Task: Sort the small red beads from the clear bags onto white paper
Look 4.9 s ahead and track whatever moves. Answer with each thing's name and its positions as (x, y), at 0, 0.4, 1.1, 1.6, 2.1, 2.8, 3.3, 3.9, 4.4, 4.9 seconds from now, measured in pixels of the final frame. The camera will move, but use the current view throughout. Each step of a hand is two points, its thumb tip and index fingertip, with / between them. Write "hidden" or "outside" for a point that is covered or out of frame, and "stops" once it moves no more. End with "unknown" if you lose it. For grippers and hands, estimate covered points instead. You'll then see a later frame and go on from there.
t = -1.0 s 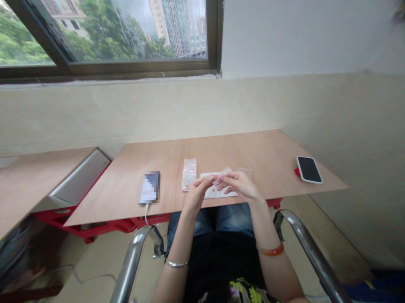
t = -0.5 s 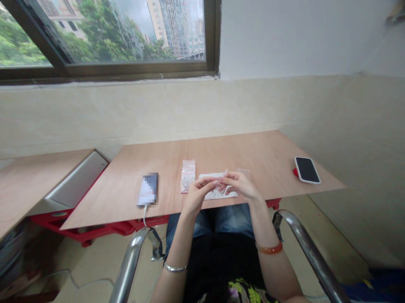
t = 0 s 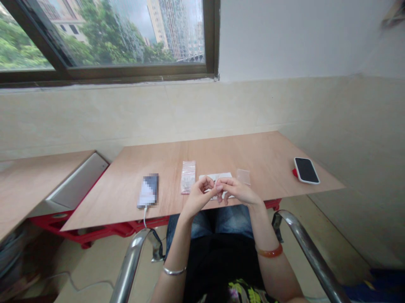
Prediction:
small clear bead bag: (217, 187) (218, 188) (219, 188) (230, 173) (223, 173) (241, 166) (242, 174) stops
left hand: (221, 186)/(215, 189) (217, 183)/(218, 192) (216, 187)/(219, 179) (212, 181)/(214, 177) unknown
right hand: (216, 186)/(216, 192) (217, 183)/(220, 192) (216, 182)/(218, 190) (225, 170)/(231, 164) (213, 177)/(233, 157) (236, 167)/(246, 158) (237, 172)/(246, 167) (253, 175)/(252, 172) (259, 184)/(259, 181) (270, 162)/(274, 158)

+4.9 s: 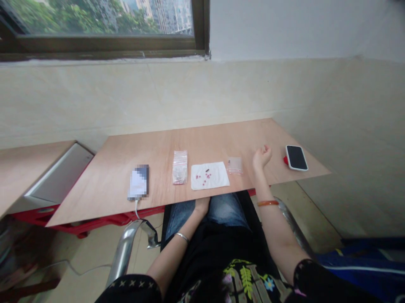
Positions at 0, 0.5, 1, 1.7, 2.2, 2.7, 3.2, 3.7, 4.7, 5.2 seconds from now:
small clear bead bag: (235, 165) (235, 165) (235, 165) (235, 165) (235, 165) (235, 165) (234, 165) (218, 157) (225, 162) (233, 166)
right hand: (261, 151)/(265, 147) (282, 157)/(295, 151) (286, 161)/(305, 155) (287, 162)/(300, 155) (292, 155)/(310, 149) (238, 159)/(241, 157) (235, 166)/(237, 162) (220, 165)/(223, 159) (232, 165)/(233, 162) (241, 170)/(241, 160)

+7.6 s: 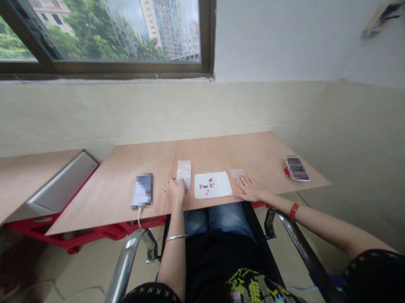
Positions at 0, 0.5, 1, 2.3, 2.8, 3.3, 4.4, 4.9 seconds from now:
small clear bead bag: (184, 179) (184, 177) (207, 176) (216, 176) (217, 177) (215, 176) stops
left hand: (182, 180)/(177, 179) (181, 177)/(181, 177) (206, 173)/(206, 172) (218, 173)/(217, 169) (212, 170)/(214, 176) (217, 173)/(216, 180) stops
right hand: (234, 194)/(236, 179) (230, 177)/(230, 167) (213, 173)/(212, 175) (214, 169)/(214, 172) (214, 168)/(215, 172) (213, 170)/(215, 175) stops

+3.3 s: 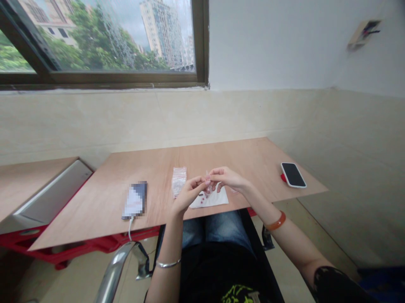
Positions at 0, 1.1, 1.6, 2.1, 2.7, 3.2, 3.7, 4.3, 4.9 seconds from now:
small clear bead bag: (208, 185) (208, 187) (207, 185) (207, 186) (207, 186) (206, 184) (208, 182) (215, 174) (210, 176)
left hand: (210, 182)/(210, 189) (210, 180)/(208, 191) (209, 181)/(208, 190) (208, 183)/(210, 188) (207, 183)/(210, 180) (203, 184)/(203, 174) (201, 186)/(208, 179) (197, 183)/(198, 181) (204, 185)/(209, 178)

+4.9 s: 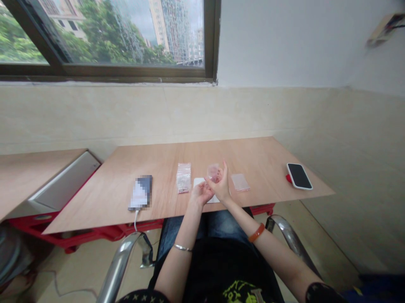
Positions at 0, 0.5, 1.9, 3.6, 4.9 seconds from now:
small clear bead bag: (215, 173) (218, 171) (239, 181) (241, 184) (241, 184)
left hand: (208, 181)/(213, 175) (208, 184)/(211, 177) (201, 179)/(206, 182) unknown
right hand: (206, 178)/(223, 161) (213, 174)/(230, 157) (229, 182)/(238, 173) (221, 236)/(222, 229) (230, 233)/(228, 238)

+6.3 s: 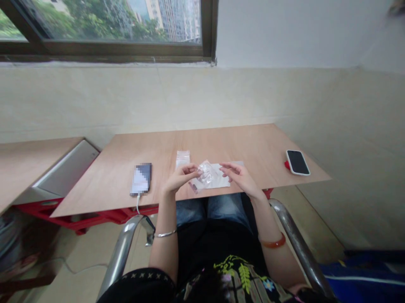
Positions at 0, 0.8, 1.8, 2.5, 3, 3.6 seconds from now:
left hand: (203, 173)/(201, 174) (202, 169)/(199, 161) (208, 177)/(213, 172) (208, 174)/(214, 172) (208, 180)/(215, 171) (211, 181)/(220, 174)
right hand: (221, 171)/(217, 168) (210, 183)/(209, 188) (211, 171)/(206, 175) (211, 172)/(207, 176) (211, 175)/(209, 177) (208, 177)/(208, 179)

